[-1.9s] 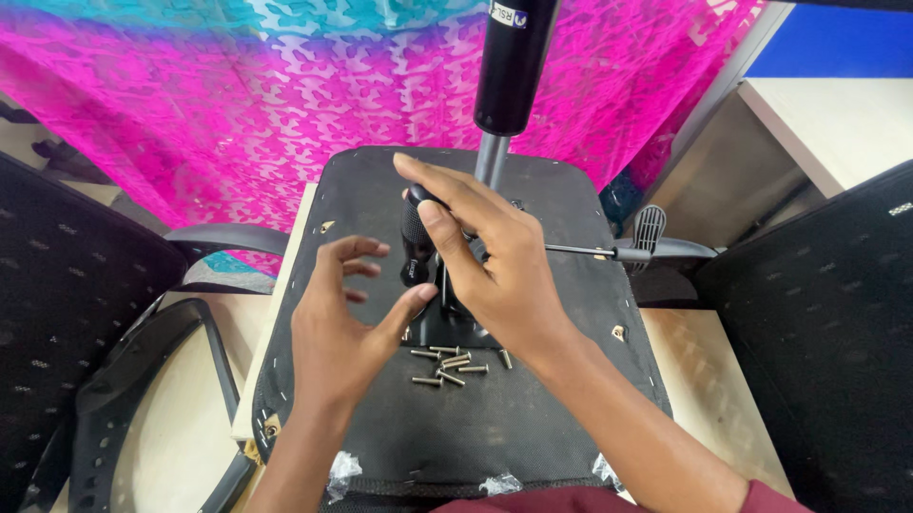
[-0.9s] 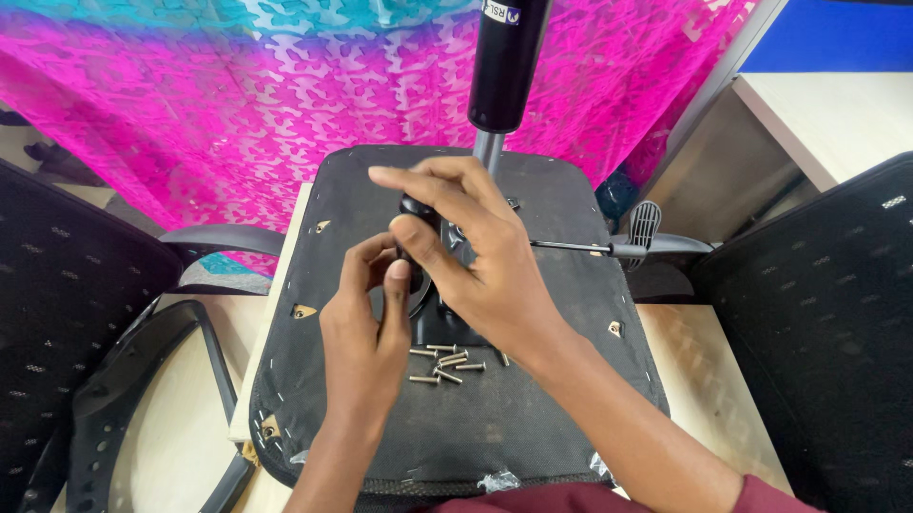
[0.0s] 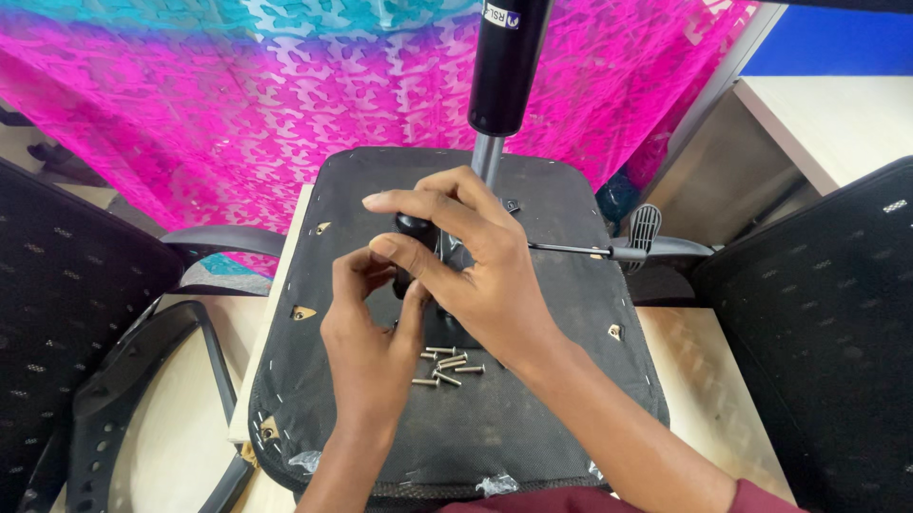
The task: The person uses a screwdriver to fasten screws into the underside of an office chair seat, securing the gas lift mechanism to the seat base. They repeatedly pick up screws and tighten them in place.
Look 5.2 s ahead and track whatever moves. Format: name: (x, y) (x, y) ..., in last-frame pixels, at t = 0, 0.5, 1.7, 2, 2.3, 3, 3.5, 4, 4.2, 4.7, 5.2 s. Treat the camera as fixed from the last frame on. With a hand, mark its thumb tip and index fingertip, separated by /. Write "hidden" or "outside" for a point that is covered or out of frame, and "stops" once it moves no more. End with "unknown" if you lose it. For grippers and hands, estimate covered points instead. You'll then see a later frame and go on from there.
black-handled screwdriver: (409, 256) (403, 246) (400, 249) (397, 251) (403, 249) (394, 249) (403, 253) (392, 251) (394, 250) (393, 256) (390, 260)
left hand: (422, 275)/(384, 247) (406, 272)/(396, 252) (409, 282)/(399, 263) (412, 286)/(405, 266) (410, 282)/(391, 265) (406, 277)/(395, 256) (415, 282)/(381, 259) (406, 276)/(380, 239) (407, 280)/(391, 263) (421, 285)/(376, 252) (412, 285)/(374, 237)
right hand: (380, 245)/(372, 197) (404, 229)/(387, 169) (372, 259)/(367, 180) (376, 269)/(369, 199) (370, 264)/(369, 193) (388, 230)/(369, 181) (376, 251)/(371, 193) (392, 236)/(377, 175) (371, 258)/(367, 194) (392, 233)/(369, 190) (372, 250)/(362, 198)

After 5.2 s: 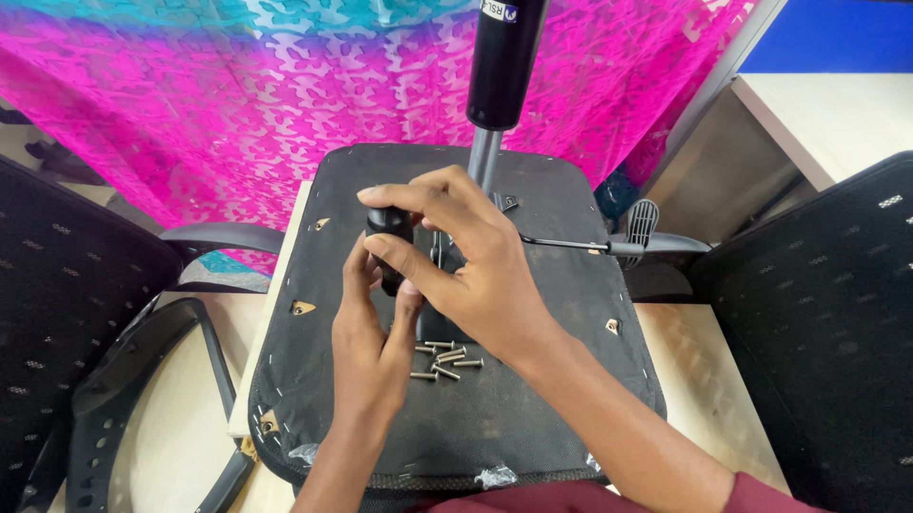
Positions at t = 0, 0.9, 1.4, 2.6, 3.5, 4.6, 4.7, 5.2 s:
left hand: (412, 279)/(375, 232) (411, 283)/(380, 236) (411, 284)/(383, 252) (411, 283)/(376, 254) (403, 276)/(370, 232) (412, 285)/(382, 261) (402, 276)/(386, 249) (415, 287)/(379, 256)
right hand: (373, 243)/(363, 192) (385, 234)/(363, 181) (368, 258)/(359, 192) (367, 249)/(358, 204) (379, 229)/(360, 182) (372, 257)/(368, 214) (383, 228)/(356, 187) (372, 244)/(360, 201)

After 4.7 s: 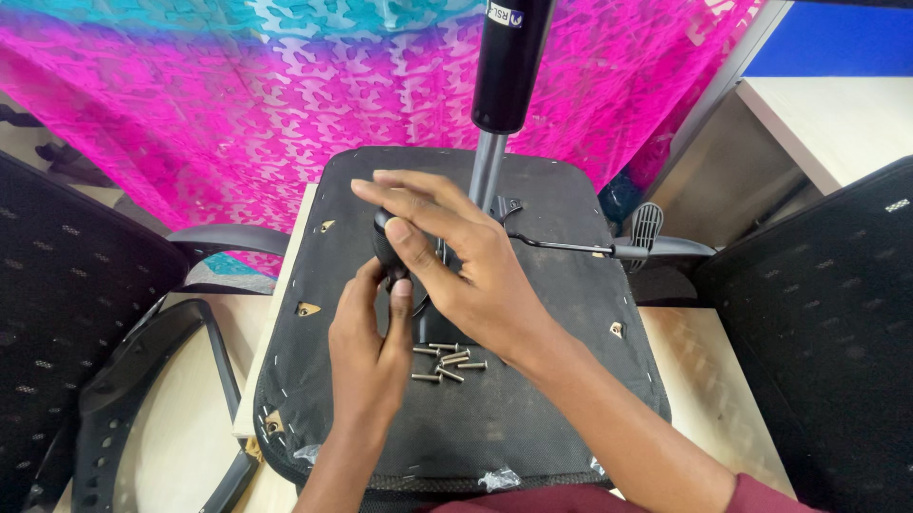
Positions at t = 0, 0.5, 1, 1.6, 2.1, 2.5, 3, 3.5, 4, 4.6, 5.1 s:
left hand: (405, 279)/(390, 253) (418, 291)/(383, 260) (410, 279)/(389, 250) (414, 289)/(387, 265) (407, 285)/(374, 243) (410, 288)/(373, 249) (412, 296)/(398, 266) (419, 293)/(375, 245) (408, 289)/(382, 259) (418, 292)/(383, 259) (415, 289)/(399, 266)
right hand: (388, 231)/(362, 191) (376, 247)/(365, 204) (383, 233)/(361, 198) (382, 257)/(371, 208) (394, 240)/(368, 195) (378, 248)/(362, 204) (366, 258)/(348, 211) (375, 249)/(360, 205) (371, 249)/(357, 204) (375, 249)/(368, 210) (382, 249)/(368, 213)

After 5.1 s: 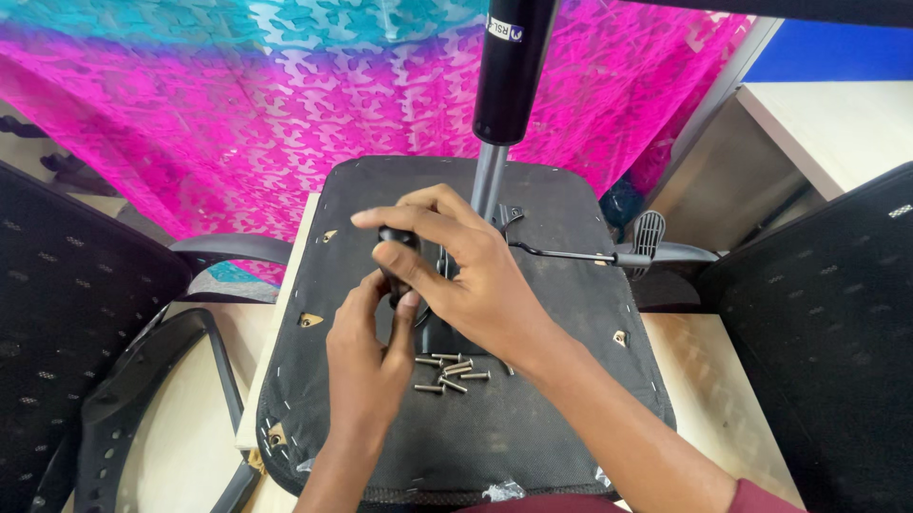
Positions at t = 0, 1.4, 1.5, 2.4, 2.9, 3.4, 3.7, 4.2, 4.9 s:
black-handled screwdriver: (399, 269) (405, 260) (396, 258) (379, 266) (393, 263) (394, 257) (416, 255) (515, 205) (466, 244)
left hand: (413, 295)/(397, 272) (417, 299)/(389, 277) (411, 288)/(388, 261) (407, 303)/(371, 283) (414, 298)/(387, 276) (410, 297)/(390, 280) (424, 295)/(407, 278) (436, 396)/(426, 371) (453, 392)/(436, 379)
right hand: (380, 256)/(364, 220) (379, 257)/(373, 217) (392, 241)/(369, 200) (342, 274)/(351, 228) (378, 259)/(362, 217) (366, 262)/(376, 218) (379, 267)/(396, 234) (465, 180)/(486, 193) (412, 245)/(433, 258)

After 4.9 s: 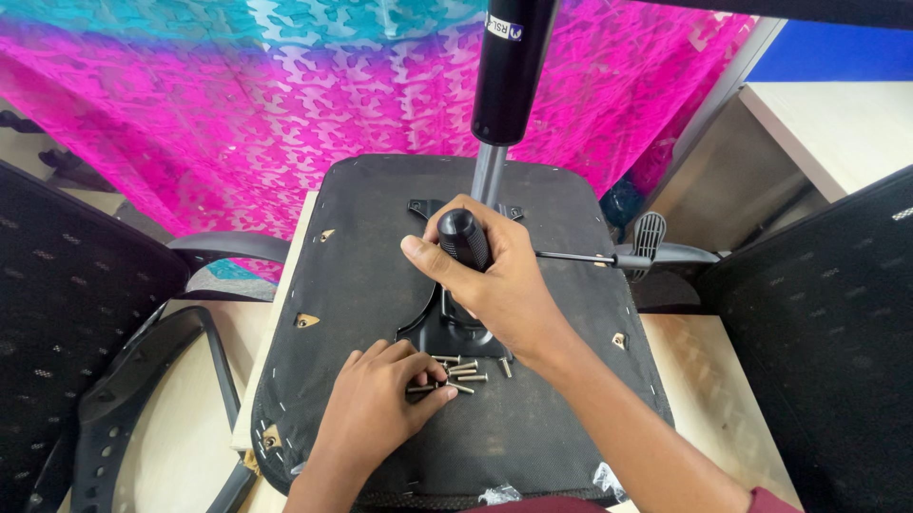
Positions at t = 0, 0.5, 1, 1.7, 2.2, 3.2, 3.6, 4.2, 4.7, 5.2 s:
black-handled screwdriver: (465, 245) (473, 241) (461, 239) (550, 165) (532, 170) (530, 217) (531, 225) (524, 186) stops
silver screw: (459, 388) (452, 373) (485, 296) (525, 201) (514, 205) (515, 239) (514, 227) (514, 209) stops
left hand: (451, 393)/(435, 380) (439, 382)/(428, 365) (414, 270)/(419, 257) (436, 315)/(438, 295) (433, 327)/(434, 310) (432, 327)/(438, 314) stops
right hand: (410, 246)/(432, 259) (419, 238)/(441, 249) (427, 260)/(432, 256) (528, 191)/(532, 180) (523, 194)/(527, 191) (525, 241)/(530, 236) (530, 247)/(532, 248) (521, 205)/(526, 195) (513, 209)/(528, 181) (520, 210)/(527, 202)

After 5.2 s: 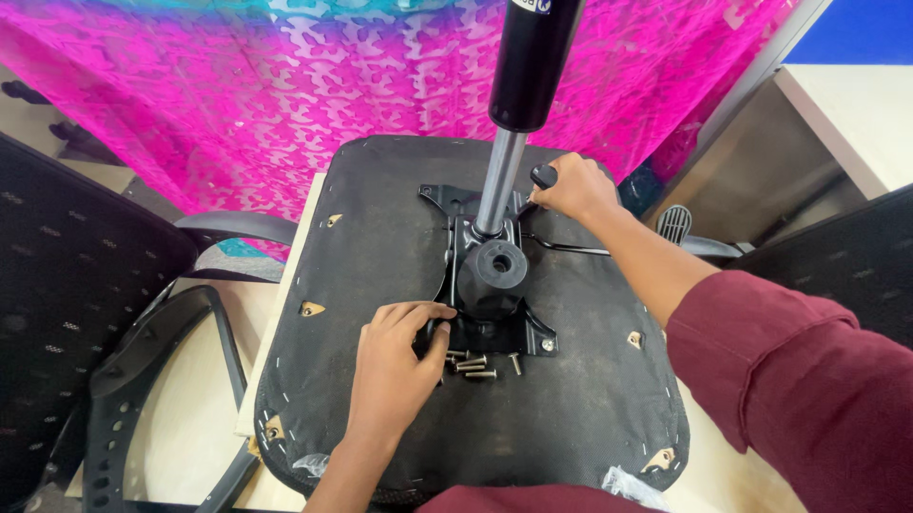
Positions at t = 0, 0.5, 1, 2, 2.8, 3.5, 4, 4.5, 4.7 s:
black-handled screwdriver: (545, 177) (538, 185) (545, 176) (603, 118) (595, 118) (590, 121) (593, 119) (569, 109) (565, 107)
right hand: (536, 199)/(543, 191) (534, 199)/(538, 183) (537, 196)/(543, 182) (613, 71)/(647, 51) (613, 75)/(633, 40) (606, 63)/(617, 41) (590, 98)/(625, 58) (563, 83)/(585, 46) (558, 80)/(580, 42)

